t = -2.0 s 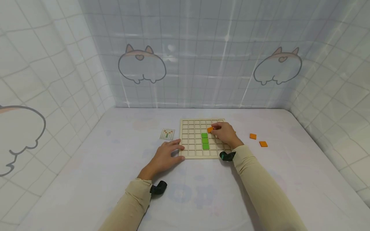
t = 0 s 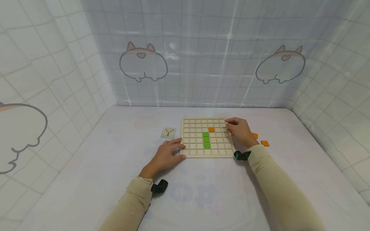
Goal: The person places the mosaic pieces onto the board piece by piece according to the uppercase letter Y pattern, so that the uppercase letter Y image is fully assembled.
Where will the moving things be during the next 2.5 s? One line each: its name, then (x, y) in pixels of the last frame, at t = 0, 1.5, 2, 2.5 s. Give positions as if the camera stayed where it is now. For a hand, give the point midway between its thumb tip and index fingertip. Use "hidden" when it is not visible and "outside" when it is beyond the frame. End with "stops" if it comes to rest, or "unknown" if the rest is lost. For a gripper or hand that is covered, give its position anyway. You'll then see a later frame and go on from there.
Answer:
right hand: (222, 123) (230, 131) stops

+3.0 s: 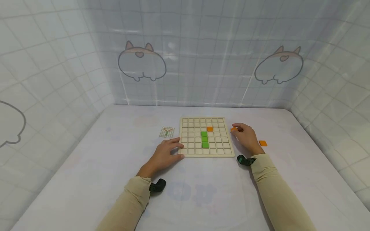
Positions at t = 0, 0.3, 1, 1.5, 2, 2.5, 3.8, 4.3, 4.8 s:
orange square mosaic tile: (234, 129) (234, 129) (228, 127) (223, 124) (219, 121) (217, 122) (216, 123) stops
right hand: (229, 128) (229, 128) (224, 126) (218, 124) (216, 121) stops

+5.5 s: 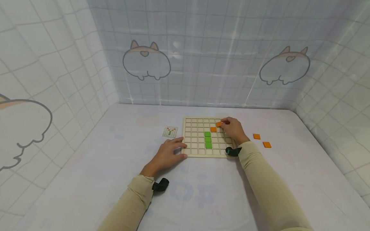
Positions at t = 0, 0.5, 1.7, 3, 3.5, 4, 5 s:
orange square mosaic tile: (267, 144) (267, 144) (267, 144) (266, 143) (248, 137) (235, 134) (208, 125)
right hand: (217, 123) (218, 122) (256, 130) (260, 143) (244, 135) (231, 133) (204, 125)

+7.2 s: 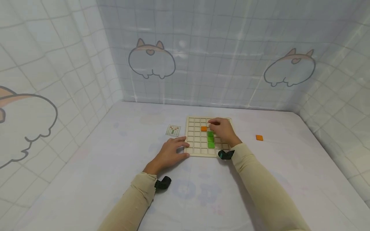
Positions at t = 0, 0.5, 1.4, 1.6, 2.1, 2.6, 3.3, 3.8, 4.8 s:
orange square mosaic tile: (260, 137) (260, 137) (260, 137) (260, 137) (259, 138) (258, 138) (262, 135) (256, 135) (221, 126)
right hand: (204, 124) (218, 125) (258, 126) (261, 127) (258, 133) (254, 138) (259, 132) (251, 131) (216, 124)

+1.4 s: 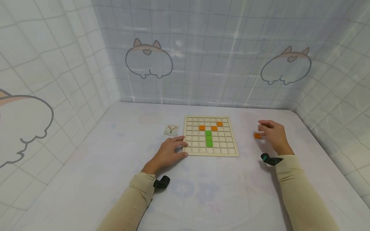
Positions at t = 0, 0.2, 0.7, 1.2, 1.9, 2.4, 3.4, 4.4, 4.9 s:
orange square mosaic tile: (257, 136) (257, 136) (257, 136) (256, 136) (260, 133) (253, 133) (219, 125) (200, 120) (198, 121)
right hand: (255, 124) (259, 125) (256, 131) (252, 136) (257, 130) (249, 129) (214, 123) (194, 120) (192, 120)

